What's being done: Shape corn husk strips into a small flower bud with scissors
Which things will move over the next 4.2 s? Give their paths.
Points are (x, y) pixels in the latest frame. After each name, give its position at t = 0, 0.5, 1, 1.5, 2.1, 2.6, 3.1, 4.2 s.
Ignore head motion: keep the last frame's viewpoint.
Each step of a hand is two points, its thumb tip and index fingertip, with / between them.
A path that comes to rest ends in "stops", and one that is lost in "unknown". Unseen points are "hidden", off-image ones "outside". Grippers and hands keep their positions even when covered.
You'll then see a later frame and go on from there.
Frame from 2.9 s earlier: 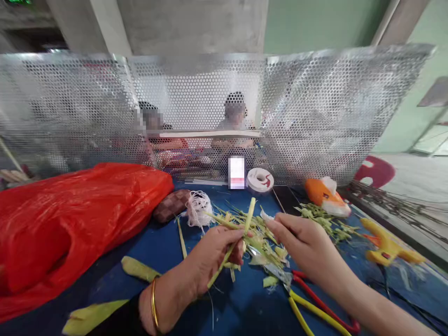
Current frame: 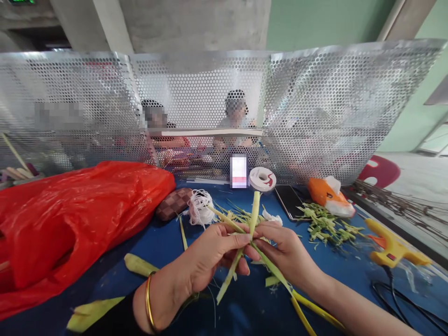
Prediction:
woven corn husk strips: (250, 238) (251, 239) (251, 243) (249, 254) (235, 278) (226, 277) (223, 272) (242, 283)
left hand: (254, 238)/(256, 239) (254, 235)/(255, 242) (256, 243)/(259, 247) (263, 267)/(271, 276) (246, 273)/(253, 263) (237, 274)/(240, 266) (232, 270)/(237, 264) (247, 279)/(251, 278)
right hand: (253, 238)/(253, 251) (252, 236)/(245, 233) (256, 222)/(256, 231) (247, 250)/(242, 233) (257, 331)/(235, 323) (248, 331)/(227, 312) (246, 318)/(233, 310) (253, 280)/(265, 289)

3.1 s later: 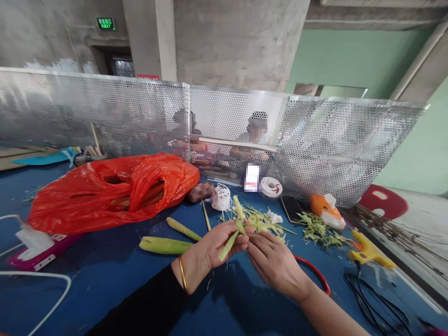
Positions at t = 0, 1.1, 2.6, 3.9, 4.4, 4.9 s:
woven corn husk strips: (240, 228) (252, 233) (256, 239) (254, 233) (251, 233) (249, 229)
left hand: (246, 227)/(250, 224) (255, 230)/(257, 233) (263, 235)/(263, 245) (267, 240)/(255, 232) (262, 238)/(254, 234) (255, 235)/(253, 231)
right hand: (252, 253)/(244, 249) (259, 231)/(265, 240) (257, 233)/(260, 231) (258, 230)/(265, 236) (257, 230)/(262, 240) (258, 236)/(252, 237)

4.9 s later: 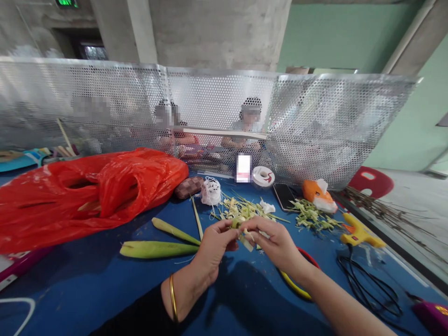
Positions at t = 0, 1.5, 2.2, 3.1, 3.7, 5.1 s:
right hand: (246, 232)/(240, 234) (245, 234)/(249, 241) (250, 240)/(252, 243) (249, 233)/(249, 241) (253, 235)/(254, 241) (245, 229)/(248, 233)

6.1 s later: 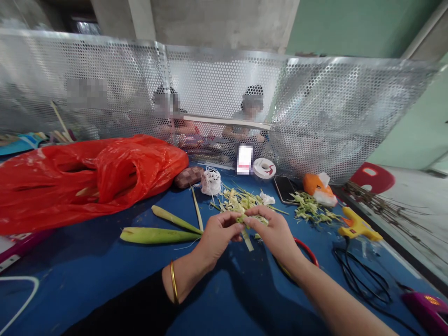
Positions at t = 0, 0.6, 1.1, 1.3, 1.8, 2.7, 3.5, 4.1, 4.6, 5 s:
woven corn husk strips: (243, 219) (254, 234) (253, 252) (246, 224) (246, 212) (241, 197) (240, 198) (244, 204) (244, 206) (253, 223)
left hand: (248, 225)/(247, 220) (256, 229)/(254, 237) (264, 244)/(253, 255) (252, 216)/(246, 227) (252, 202)/(256, 218) (249, 198)/(253, 203) (248, 200)/(251, 195) (254, 206)/(249, 207) (247, 204)/(244, 208) (261, 226)/(263, 236)
right hand: (245, 218)/(246, 216) (246, 218)/(249, 222) (247, 214)/(252, 220) (257, 199)/(251, 207) (250, 200)/(252, 204) (240, 213)/(236, 220) (250, 217)/(248, 223) (255, 208)/(262, 223) (258, 211)/(273, 225) (253, 208)/(253, 213)

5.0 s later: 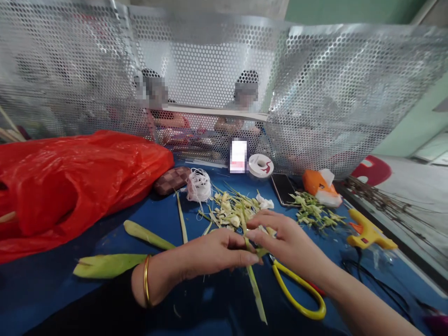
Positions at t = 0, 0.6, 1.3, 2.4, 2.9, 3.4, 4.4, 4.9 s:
woven corn husk strips: (251, 250) (249, 266) (246, 237) (238, 216) (244, 218) (242, 224) stops
left hand: (261, 259)/(264, 269) (267, 273)/(267, 287) (251, 221)/(254, 249) (243, 211)/(249, 222) (252, 227)/(252, 219) (248, 229)/(243, 219) (251, 227)/(243, 234) (248, 230)/(236, 233)
right hand: (250, 228)/(249, 233) (245, 236)/(249, 243) (250, 216)/(251, 229) (257, 207)/(253, 212) (234, 236)/(238, 250) (231, 249)/(234, 262) (249, 234)/(257, 255) (251, 238)/(264, 260)

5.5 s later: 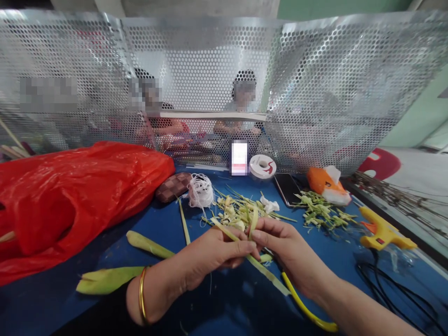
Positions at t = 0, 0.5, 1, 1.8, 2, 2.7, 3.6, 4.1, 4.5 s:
woven corn husk strips: (250, 250) (257, 263) (255, 267) (242, 231) (244, 231) (255, 255) (246, 225) (247, 229) (245, 216)
left hand: (259, 244)/(259, 258) (263, 265)/(258, 277) (272, 278)/(254, 293) (257, 234)/(252, 237) (256, 233)/(244, 248) (265, 252)/(258, 268) (252, 232)/(256, 224) (255, 236)/(261, 234) (243, 226)/(249, 212)
right hand: (250, 229)/(252, 240) (260, 224)/(254, 210) (252, 242)/(259, 254) (251, 241)/(261, 259) (253, 241)/(270, 266) (254, 228)/(260, 244) (241, 247)/(240, 259) (242, 245)/(244, 274) (260, 221)/(263, 239)

